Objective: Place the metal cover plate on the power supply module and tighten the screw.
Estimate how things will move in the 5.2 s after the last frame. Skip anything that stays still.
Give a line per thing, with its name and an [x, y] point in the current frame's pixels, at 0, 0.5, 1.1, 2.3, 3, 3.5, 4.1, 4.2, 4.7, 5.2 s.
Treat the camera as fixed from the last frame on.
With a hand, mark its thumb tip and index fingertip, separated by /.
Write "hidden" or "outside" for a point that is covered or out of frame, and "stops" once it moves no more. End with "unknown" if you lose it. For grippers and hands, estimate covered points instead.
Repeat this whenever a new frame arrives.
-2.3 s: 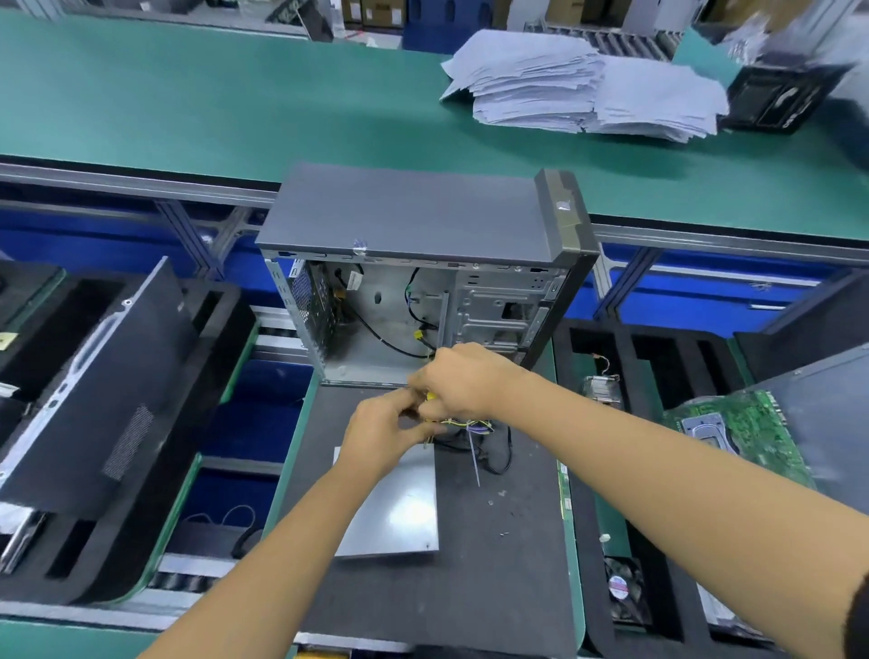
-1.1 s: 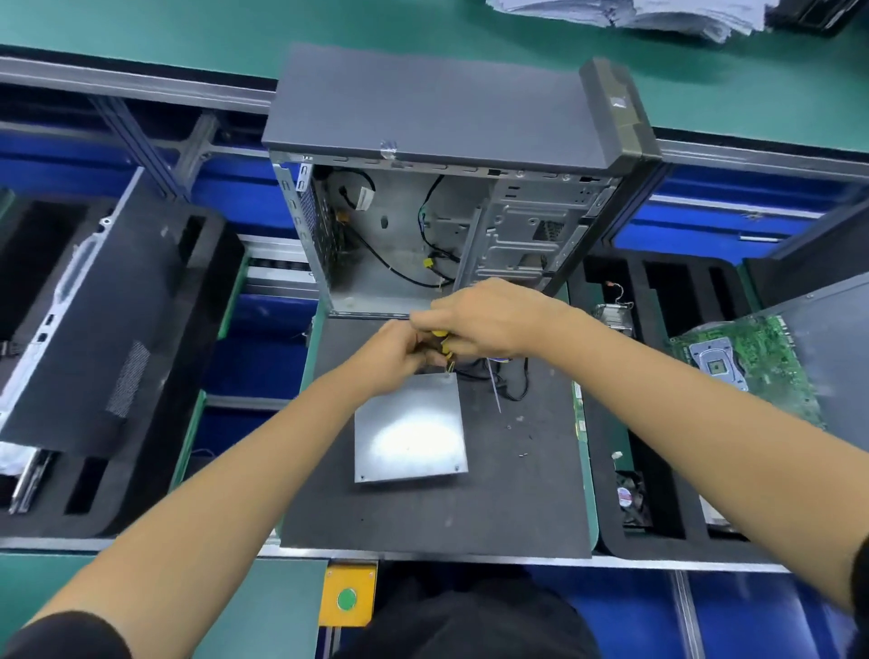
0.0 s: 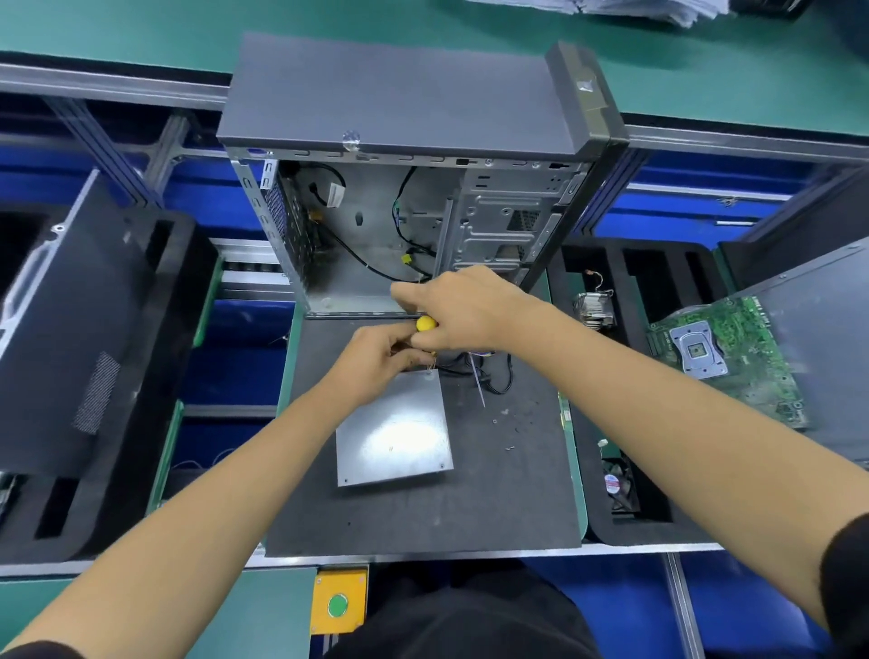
yellow and black screwdriver: [425, 326] [438, 329] [570, 397] [506, 407] [469, 438] [464, 437] [462, 439] [462, 440] [461, 446] [456, 447]
left hand: [425, 359]/[428, 357] [433, 360]/[440, 337] [514, 460]/[511, 438] [450, 443]/[447, 442] [449, 467]/[444, 465] [448, 466]/[440, 462] [453, 471]/[442, 467] [457, 475]/[444, 464] [450, 465]/[445, 459] [437, 460]/[449, 463]
right hand: [418, 333]/[424, 312] [437, 334]/[442, 321] [579, 393]/[586, 390] [514, 398]/[517, 386] [475, 436]/[476, 423] [470, 434]/[474, 425] [465, 436]/[473, 428] [464, 434]/[471, 426] [461, 454]/[466, 436] [468, 444]/[466, 434]

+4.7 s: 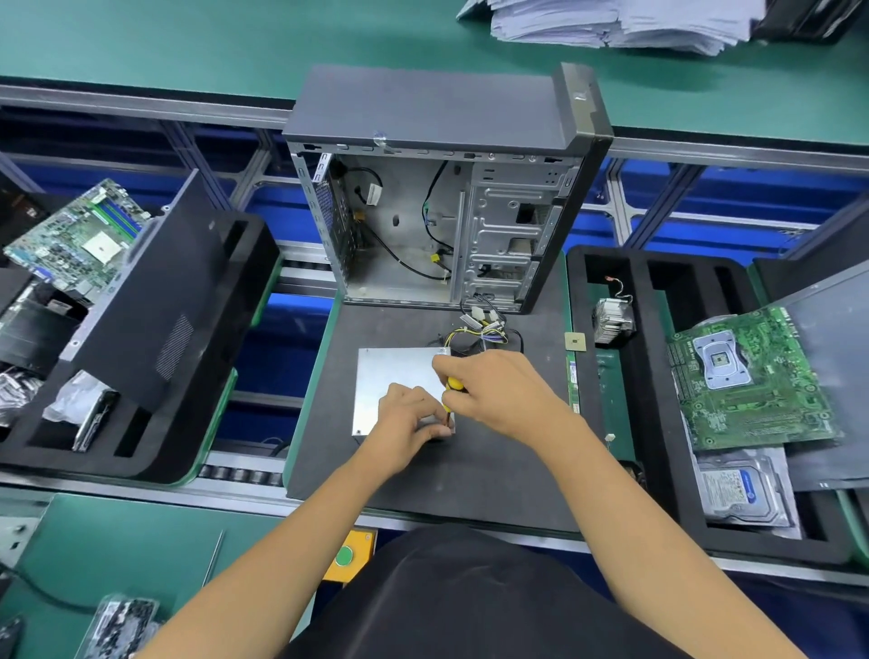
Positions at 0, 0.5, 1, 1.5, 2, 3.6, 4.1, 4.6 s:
left hand: [451, 428]/[447, 422] [440, 423]/[450, 425] [450, 426]/[447, 423] [454, 434]/[451, 422] [456, 428]/[446, 422] [452, 419]/[429, 417] [449, 416]/[422, 424] [455, 421]/[429, 426]
right hand: [450, 395]/[457, 384] [458, 389]/[455, 377] [465, 384]/[464, 368] [437, 388]/[468, 376] [445, 371]/[452, 354] [446, 374]/[430, 380] unknown

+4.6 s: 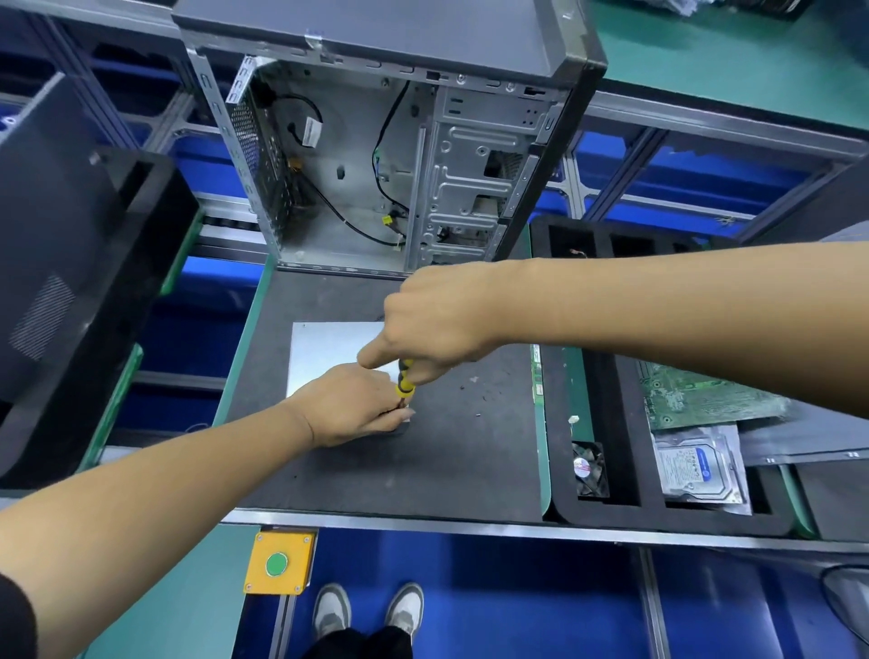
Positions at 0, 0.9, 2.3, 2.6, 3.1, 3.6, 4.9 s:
yellow and black screwdriver: [406, 380] [416, 370] [489, 340] [409, 338] [336, 316] [307, 344] [262, 381]
left hand: [409, 407]/[379, 413] [412, 418]/[380, 413] [424, 399]/[419, 398] [371, 393]/[362, 392] [318, 382]/[313, 383] [306, 399]/[305, 401] [285, 413]/[297, 401]
right hand: [408, 358]/[402, 341] [418, 357]/[426, 347] [502, 324]/[518, 327] [420, 318]/[435, 319] [349, 289]/[360, 296] [314, 328]/[327, 323] [271, 371]/[272, 363]

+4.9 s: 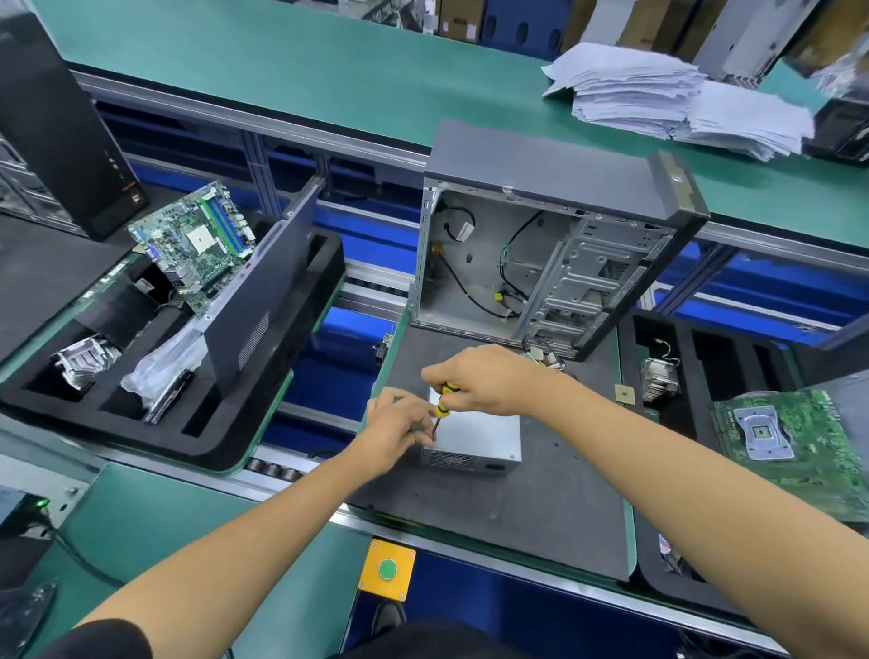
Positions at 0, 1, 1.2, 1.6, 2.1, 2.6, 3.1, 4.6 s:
left hand: [426, 435]/[438, 427] [439, 451]/[430, 443] [437, 447]/[432, 444] [442, 440]/[432, 432] [444, 440]/[438, 428] [441, 440]/[447, 431] [450, 439]/[460, 407] [450, 434]/[460, 401]
right hand: [449, 396]/[454, 391] [425, 398]/[442, 392] [432, 407]/[431, 387] [430, 398]/[454, 389] [428, 395]/[461, 387] [449, 403]/[458, 388] [442, 403]/[435, 395] [447, 399]/[438, 392]

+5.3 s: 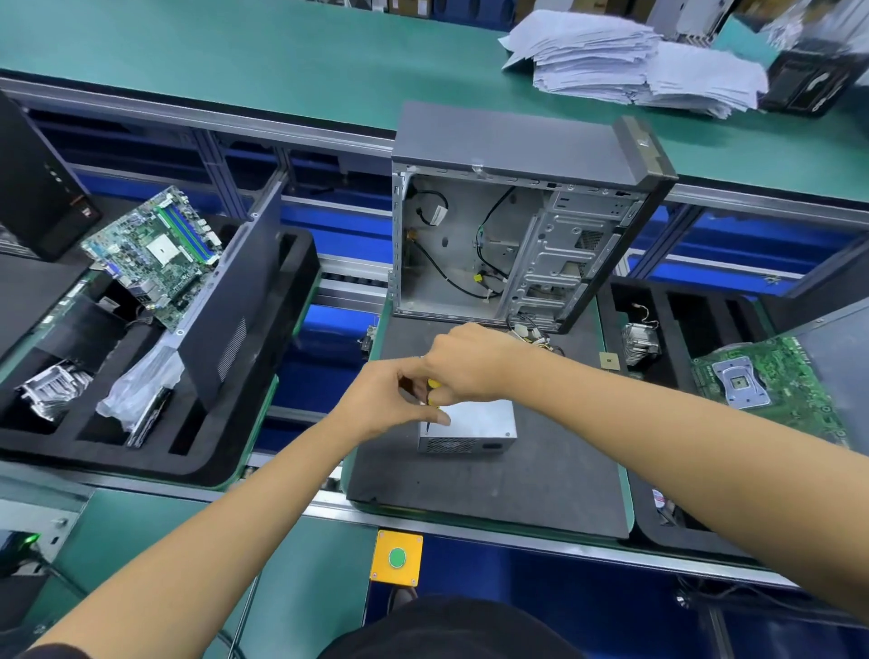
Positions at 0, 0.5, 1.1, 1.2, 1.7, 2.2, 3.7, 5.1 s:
yellow and black screwdriver: [432, 393] [432, 393] [429, 400] [427, 394] [435, 394] [428, 397] [431, 389] [552, 403]
left hand: [449, 422]/[442, 391] [450, 420]/[449, 382] [446, 426]/[439, 395] [450, 426]/[430, 405] [454, 425]/[442, 400] [450, 424]/[442, 401] [448, 415]/[441, 395] [457, 448]/[481, 366]
right hand: [432, 383]/[424, 376] [438, 378]/[426, 373] [428, 390]/[422, 385] [422, 388]/[430, 380] [431, 391]/[425, 382] [427, 385]/[422, 382] [424, 388]/[433, 377] [581, 425]/[577, 430]

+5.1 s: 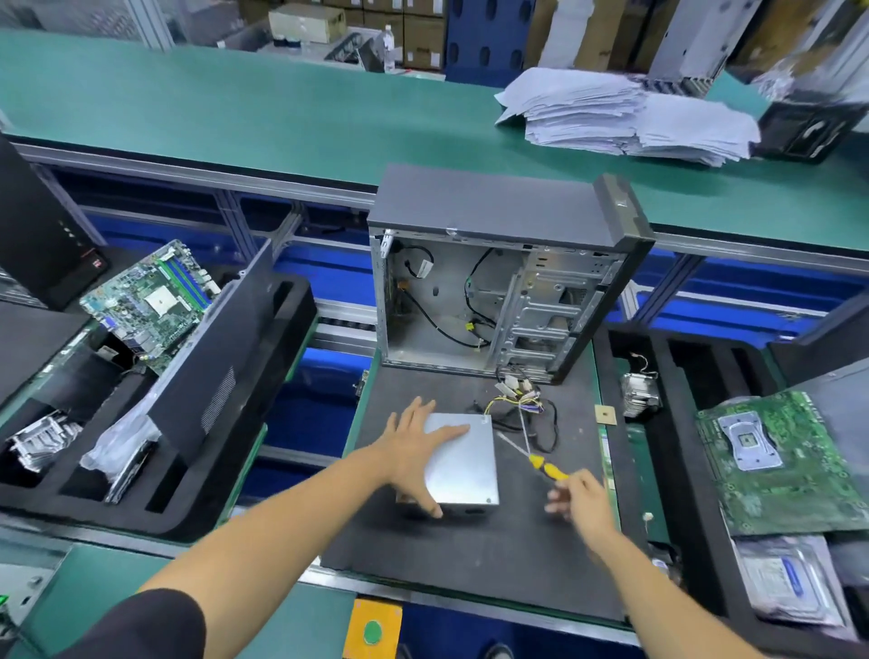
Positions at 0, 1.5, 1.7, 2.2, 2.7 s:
silver power supply module with cables: [452, 463] [469, 463] [471, 464] [473, 453] [463, 447]
left hand: [435, 514]/[464, 424] [460, 479]/[476, 425] [464, 470]/[476, 428] [470, 440]/[473, 422] [447, 480]/[475, 422]
right hand: [572, 488]/[566, 495] [557, 464]/[545, 472] [558, 467]/[546, 475] [562, 472]/[543, 480] [533, 468]/[545, 471]

